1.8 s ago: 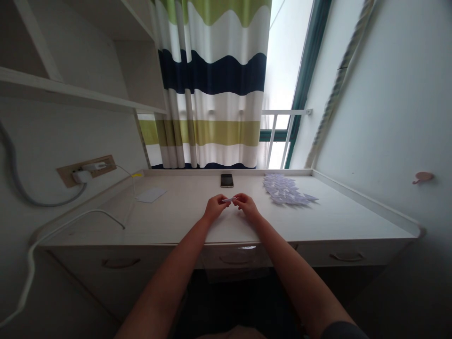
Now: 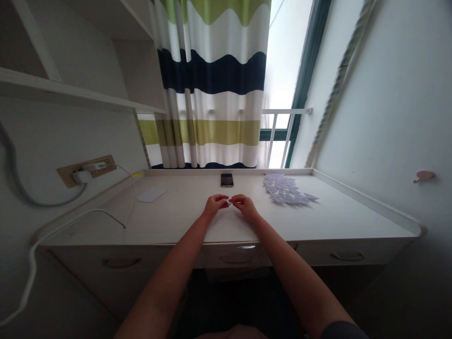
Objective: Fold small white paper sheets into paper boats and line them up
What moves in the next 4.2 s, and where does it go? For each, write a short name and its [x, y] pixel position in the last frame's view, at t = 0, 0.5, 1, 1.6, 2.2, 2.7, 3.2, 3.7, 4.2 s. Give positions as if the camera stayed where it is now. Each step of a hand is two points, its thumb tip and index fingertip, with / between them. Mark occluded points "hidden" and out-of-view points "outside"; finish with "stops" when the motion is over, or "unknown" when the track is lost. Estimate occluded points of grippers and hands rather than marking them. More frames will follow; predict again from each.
right hand: [232, 202]/[230, 201] [231, 202]/[231, 202] [231, 201]/[232, 202] [235, 196]/[238, 197] [236, 196]/[238, 196] [236, 197]/[238, 197] [238, 201]/[232, 201] stops

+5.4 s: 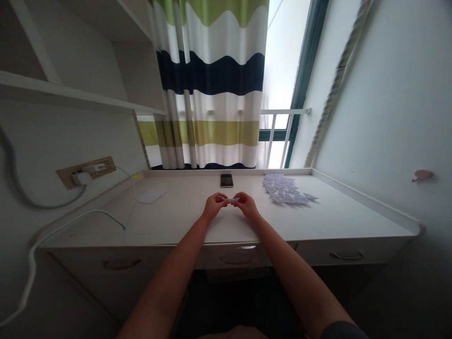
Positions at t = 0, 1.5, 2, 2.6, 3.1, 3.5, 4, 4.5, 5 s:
left hand: [231, 201]/[227, 199] [232, 204]/[227, 199] [230, 204]/[225, 199] [227, 197]/[225, 195] [224, 194]/[223, 197] [227, 197]/[226, 197] [231, 201]/[230, 197] [231, 203]/[230, 197] [229, 204]/[231, 199]

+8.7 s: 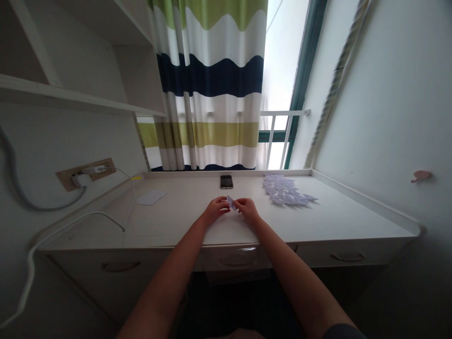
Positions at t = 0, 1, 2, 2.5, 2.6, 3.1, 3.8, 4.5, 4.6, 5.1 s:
white paper boat: [232, 203] [231, 202] [274, 162] [294, 166] [293, 169] [289, 177] [276, 166] hidden hidden hidden
left hand: [230, 204]/[230, 200] [230, 201]/[232, 198] [271, 159]/[268, 162] [291, 165]/[289, 165] [289, 168]/[288, 168] [284, 175]/[285, 175] [272, 163]/[272, 164] [177, 186]/[178, 188] [168, 190]/[169, 191] [158, 197]/[157, 196]
right hand: [232, 202]/[232, 207] [233, 200]/[233, 205] [279, 160]/[279, 161] [299, 167]/[300, 166] [297, 170]/[299, 169] [292, 178]/[294, 177] [279, 164]/[279, 164] [179, 187]/[177, 186] [171, 191]/[168, 189] [160, 195]/[162, 195]

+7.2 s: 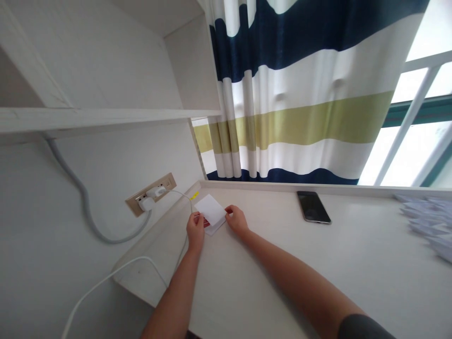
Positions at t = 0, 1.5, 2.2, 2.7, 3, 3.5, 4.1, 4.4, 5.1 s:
small white paper sheet: [210, 210] [418, 325] outside outside outside outside outside outside outside
left hand: [201, 214]/[201, 214] [344, 267]/[329, 262] [334, 280]/[338, 277] [358, 297]/[337, 252] [363, 297]/[349, 284] [367, 301]/[353, 295] [362, 296]/[352, 290] [360, 295]/[349, 289] [358, 290]/[345, 282]
right hand: [227, 215]/[224, 212] [380, 280]/[380, 271] [400, 315]/[383, 302] [376, 309]/[364, 293] [388, 310]/[380, 294] [383, 306]/[379, 297] [381, 305]/[377, 295] [380, 308]/[377, 302] [377, 317]/[378, 313]

